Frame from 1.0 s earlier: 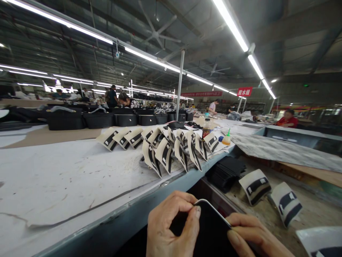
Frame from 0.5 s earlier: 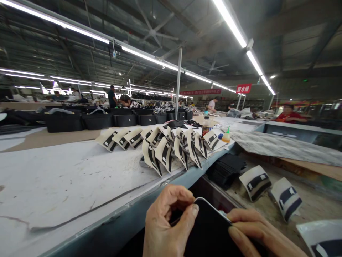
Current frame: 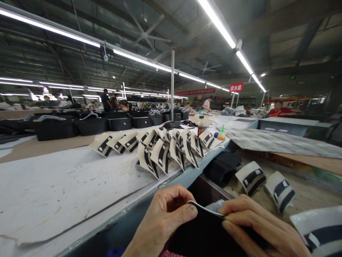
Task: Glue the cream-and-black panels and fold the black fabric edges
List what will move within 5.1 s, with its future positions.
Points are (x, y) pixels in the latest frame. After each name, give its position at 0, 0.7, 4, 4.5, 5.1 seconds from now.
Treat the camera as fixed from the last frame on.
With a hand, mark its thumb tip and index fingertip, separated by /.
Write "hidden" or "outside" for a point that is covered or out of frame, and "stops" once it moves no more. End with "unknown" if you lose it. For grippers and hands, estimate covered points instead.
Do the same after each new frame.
black fabric panel with cream backing: (204, 234) (214, 224) (225, 237) (221, 235) (221, 228)
left hand: (199, 207)/(196, 209) (198, 195)/(202, 213) unknown
right hand: (222, 221)/(225, 229) (209, 194)/(211, 204) (224, 208)/(230, 216) (222, 204)/(228, 213) (214, 193)/(222, 200)

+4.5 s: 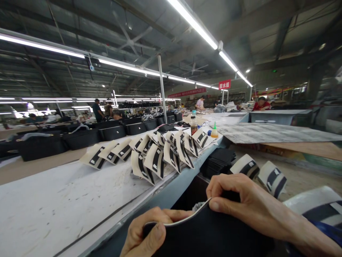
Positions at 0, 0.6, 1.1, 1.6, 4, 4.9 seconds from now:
black fabric panel with cream backing: (208, 233) (208, 226) (213, 222) (207, 215) (216, 216) (222, 217)
right hand: (208, 202)/(214, 210) (202, 192)/(210, 198) (203, 192)/(212, 201) (201, 194)/(204, 201) (205, 192)/(207, 186) (204, 186)/(208, 182)

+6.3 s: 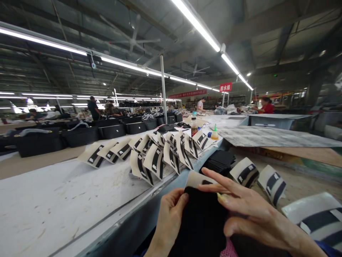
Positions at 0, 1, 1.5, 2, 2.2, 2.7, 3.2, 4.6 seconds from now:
black fabric panel with cream backing: (203, 220) (220, 228) (225, 233) (215, 239) (215, 242) (208, 228) (210, 235) (214, 224)
right hand: (218, 214)/(211, 192) (212, 201)/(222, 212) (212, 206)/(225, 219) (209, 209)/(221, 223) (210, 213)/(223, 229) (222, 201)/(219, 195) (196, 211)/(190, 209) (217, 191)/(224, 201)

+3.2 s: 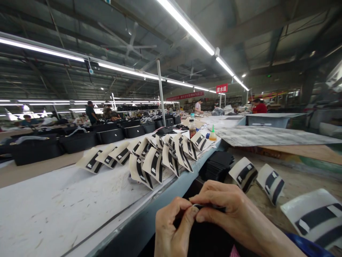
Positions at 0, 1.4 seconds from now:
black fabric panel with cream backing: (208, 237) (213, 226)
left hand: (191, 205)/(194, 227) (177, 221)/(178, 238)
right hand: (194, 214)/(189, 212) (215, 193)/(222, 203)

